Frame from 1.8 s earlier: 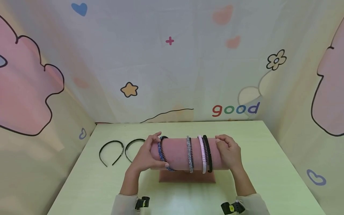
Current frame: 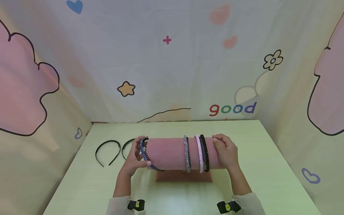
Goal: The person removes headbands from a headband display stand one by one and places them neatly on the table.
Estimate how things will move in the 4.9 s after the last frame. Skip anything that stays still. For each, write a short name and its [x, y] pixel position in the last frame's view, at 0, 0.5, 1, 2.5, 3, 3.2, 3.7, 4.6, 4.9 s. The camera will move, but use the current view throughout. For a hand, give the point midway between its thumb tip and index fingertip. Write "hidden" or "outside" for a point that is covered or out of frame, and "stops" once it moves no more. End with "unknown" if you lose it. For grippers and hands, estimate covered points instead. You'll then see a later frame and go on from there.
blue glitter toothed headband: [144, 152] [138, 158] [133, 165] [128, 161] [130, 162] [130, 162] [132, 165] stops
left hand: [151, 146] [143, 151] [137, 157] [132, 165] [134, 165] [135, 165] [136, 167] [136, 165] [140, 159]

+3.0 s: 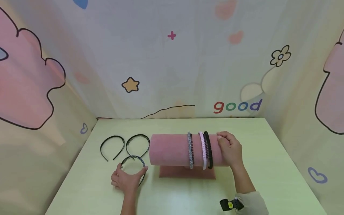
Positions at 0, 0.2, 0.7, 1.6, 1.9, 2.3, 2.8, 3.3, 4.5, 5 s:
blue glitter toothed headband: [133, 157] [134, 158] [135, 161] stops
left hand: [138, 161] [139, 161] [139, 163] [140, 161] [144, 155] [148, 152] [163, 147] [175, 142] [193, 137] [194, 143]

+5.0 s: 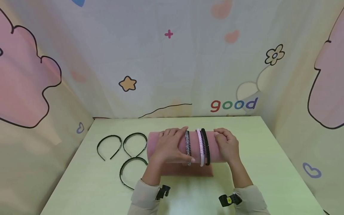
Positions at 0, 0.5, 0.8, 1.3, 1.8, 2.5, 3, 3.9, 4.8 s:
silver glitter toothed headband: [188, 146] [187, 146] [186, 146] [183, 147] [181, 147] [175, 147] [171, 147] [161, 146] [155, 146]
left hand: [191, 140] [190, 141] [189, 141] [187, 143] [186, 144] [181, 144] [177, 145] [168, 143] [162, 143]

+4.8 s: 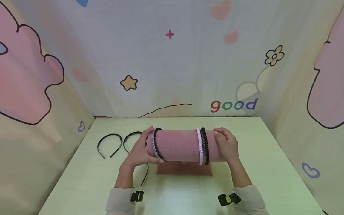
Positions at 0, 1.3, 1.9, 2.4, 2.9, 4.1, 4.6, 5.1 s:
silver glitter toothed headband: [155, 145] [145, 146] [140, 148] [140, 156] [139, 158] [117, 159] [111, 162] [104, 162]
left hand: [161, 141] [153, 142] [150, 144] [148, 149] [143, 154] [123, 161] [117, 164] [111, 163]

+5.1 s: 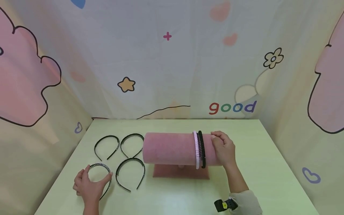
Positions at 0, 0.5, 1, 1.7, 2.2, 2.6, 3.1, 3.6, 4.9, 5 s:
left hand: [107, 165] [109, 160] [109, 162] [112, 158] [112, 156] [114, 154] [120, 152] [129, 153] [167, 142] [171, 142]

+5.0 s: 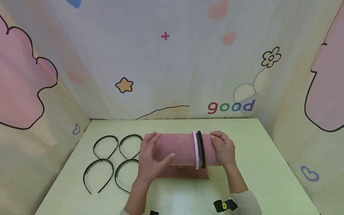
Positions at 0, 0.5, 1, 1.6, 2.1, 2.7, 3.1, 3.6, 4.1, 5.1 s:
pale pink toothed headband: [196, 149] [196, 149] [196, 149] [196, 149] [196, 148] [196, 149] [192, 149] [189, 149] [182, 149] [173, 149]
left hand: [170, 142] [182, 141] [192, 139] [200, 135] [200, 140] [199, 143] [195, 143] [192, 144] [186, 145] [178, 145]

